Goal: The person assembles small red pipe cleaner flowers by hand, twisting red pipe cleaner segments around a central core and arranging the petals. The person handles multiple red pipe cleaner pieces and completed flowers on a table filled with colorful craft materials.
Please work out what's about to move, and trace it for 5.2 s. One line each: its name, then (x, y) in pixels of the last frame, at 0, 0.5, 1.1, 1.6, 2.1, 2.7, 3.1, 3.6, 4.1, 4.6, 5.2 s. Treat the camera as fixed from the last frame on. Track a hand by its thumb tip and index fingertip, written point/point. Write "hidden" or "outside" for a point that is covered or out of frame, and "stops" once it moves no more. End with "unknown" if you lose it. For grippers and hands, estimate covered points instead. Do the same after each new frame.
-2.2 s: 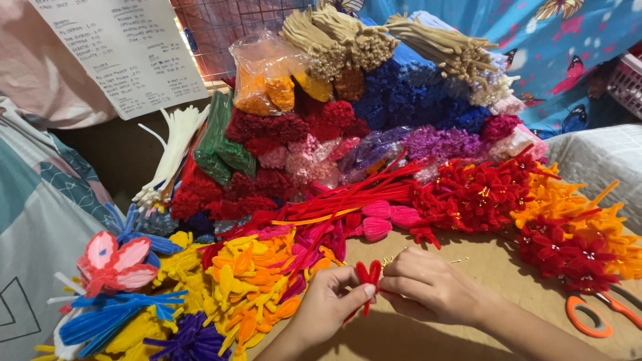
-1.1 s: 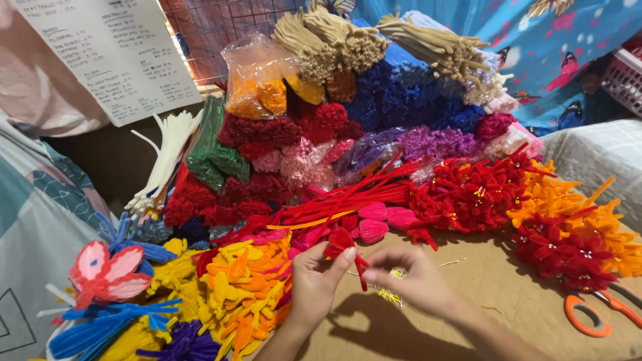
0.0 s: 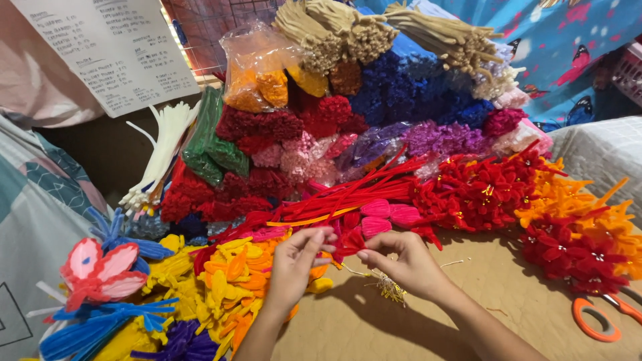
red three-petal pipe cleaner piece: (356, 248) (361, 260) (364, 253) (363, 256) (361, 256) (360, 330) stops
red pipe cleaner for petals: hidden hidden hidden hidden hidden hidden (343, 200) (353, 224) (351, 253) (362, 240) (393, 269)
left hand: (321, 235)/(333, 231) (343, 266)/(346, 256) (350, 270)/(343, 255) (350, 268)/(344, 254) (351, 262)/(347, 267) (299, 222)/(304, 217) (287, 219)/(287, 208) (296, 227)/(301, 205) (315, 230)/(325, 223) (300, 224)/(314, 220) (370, 296)/(368, 301)
right hand: (359, 254)/(361, 260) (362, 263)/(363, 276) (365, 256)/(367, 269) (363, 261)/(365, 271) (361, 258)/(362, 266) (356, 260)/(354, 262) (329, 222)/(327, 217) (361, 234)/(354, 236) (343, 255)/(340, 248) (354, 243)/(355, 247) (384, 282)/(393, 283)

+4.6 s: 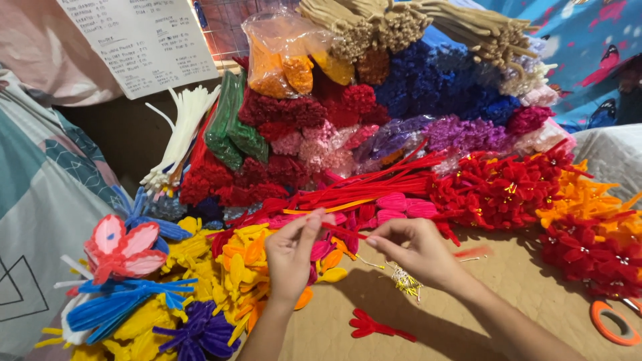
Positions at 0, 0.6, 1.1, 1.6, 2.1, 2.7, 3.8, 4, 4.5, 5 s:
red pipe cleaner for petals: (376, 239) (406, 270) (398, 260) (374, 277) (381, 235) (392, 211) (369, 219) (371, 219) (372, 220) (392, 325)
left hand: (316, 220)/(330, 217) (382, 296)/(380, 300) (368, 293)/(372, 298) (360, 239)/(356, 255) (386, 237)/(392, 238) (381, 223)/(382, 208) (367, 227)/(372, 224) (373, 228)/(373, 227) (371, 227)/(374, 235) (393, 325)/(393, 326)
right hand: (367, 242)/(368, 246) (397, 282)/(406, 284) (395, 268)/(389, 278) (365, 260)/(371, 263) (378, 222)/(385, 231) (396, 210)/(395, 214) (374, 229)/(375, 223) (377, 229)/(377, 225) (374, 234)/(378, 225) (434, 335)/(411, 320)

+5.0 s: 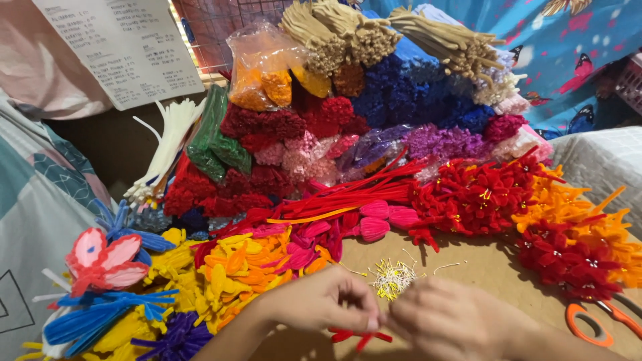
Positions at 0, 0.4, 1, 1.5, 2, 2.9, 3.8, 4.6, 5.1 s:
red pipe cleaner for petals: (375, 329) (385, 335) (383, 325) (394, 316) (382, 268) (359, 246) (377, 280) (387, 276) (384, 277)
left hand: (376, 329)/(377, 329) (382, 338)/(379, 339) (385, 325)/(379, 328) (385, 322)/(380, 322) (377, 264)/(382, 270) (357, 236)/(356, 246) (379, 286)/(363, 293) (384, 278)/(365, 288) (384, 283)/(364, 287)
right hand: (414, 338)/(393, 323) (395, 328)/(396, 329) (401, 327)/(389, 316) (390, 311)/(406, 322) (385, 268)/(375, 264) (363, 247)/(364, 240) (389, 263)/(386, 259) (389, 262)/(384, 263) (388, 261)/(380, 251)

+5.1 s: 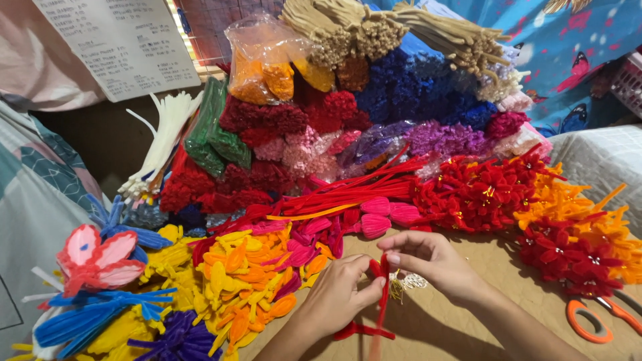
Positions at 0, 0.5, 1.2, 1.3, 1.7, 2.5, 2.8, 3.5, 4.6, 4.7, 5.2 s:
red pipe cleaner for petals: (383, 276) (387, 273) (389, 276) (390, 278) (384, 285) (382, 288) (381, 291) (391, 277) (387, 275) (388, 281) (373, 263)
left hand: (383, 281)/(363, 286) (388, 273)/(385, 283) (389, 277)/(385, 289) (392, 281)/(385, 290) (384, 290)/(382, 297) (383, 297)/(379, 297) (384, 296)/(377, 298) (383, 276)/(383, 273) (393, 277)/(389, 285) (394, 284)/(392, 293) (379, 260)/(378, 268)
right hand: (387, 259)/(379, 248) (392, 250)/(389, 247) (391, 254)/(388, 250) (391, 258)/(387, 251) (405, 282)/(392, 269) (392, 296)/(389, 287) (389, 294)/(388, 289) (395, 272)/(395, 284) (396, 263)/(401, 267) (394, 268)/(399, 273) (392, 258)/(385, 258)

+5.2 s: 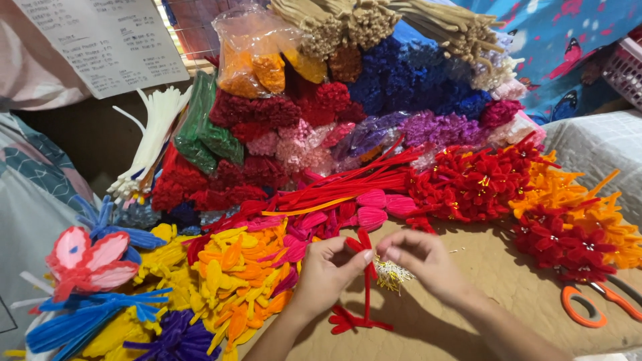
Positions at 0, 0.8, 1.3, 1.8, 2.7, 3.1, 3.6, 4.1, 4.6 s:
red pipe cleaner for petals: (366, 257) (363, 248) (366, 247) (380, 272) (376, 274) (381, 278) (384, 266) (384, 267) (374, 273)
left hand: (372, 254)/(371, 262) (366, 245)/(370, 249) (367, 246)/(368, 249) (383, 274)/(367, 279) (381, 278)/(378, 282) (387, 287)/(382, 293) (386, 274)/(385, 281) (391, 274)/(392, 277) (380, 282)/(371, 289)
right hand: (385, 252)/(378, 252) (388, 262)/(382, 247) (395, 254)/(392, 255) (368, 256)/(378, 263) (396, 267)/(388, 258) (405, 264)/(392, 253) (395, 254)/(391, 255) (390, 255)/(386, 256) (386, 259)/(379, 252)

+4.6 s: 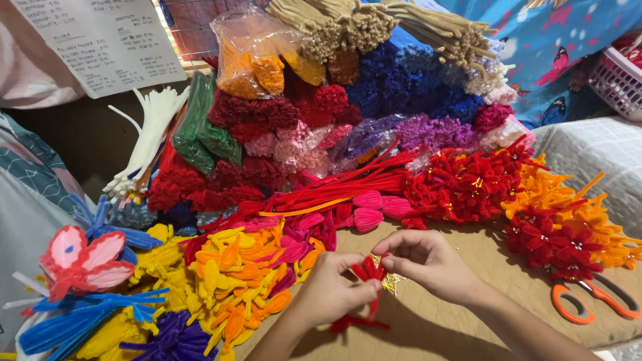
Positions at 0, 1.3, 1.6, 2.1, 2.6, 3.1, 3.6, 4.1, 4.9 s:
red pipe cleaner for petals: (371, 275) (368, 276) (371, 275) (380, 278) (366, 258) (369, 255) (364, 262) (341, 230) (348, 248)
left hand: (376, 284)/(368, 291) (375, 286)/(368, 295) (376, 285)/(370, 294) (366, 273)/(371, 268) (374, 260)/(373, 271) (375, 260)/(366, 263) (372, 270)/(374, 270) (339, 231)/(338, 238) (333, 236)/(342, 225)
right hand: (383, 261)/(375, 254) (380, 286)/(377, 280) (395, 289)/(379, 276) (386, 264)/(381, 277) (380, 265)/(382, 258) (385, 244)/(384, 250) (367, 249)/(363, 257) (349, 241)/(345, 238) (353, 247)/(353, 255)

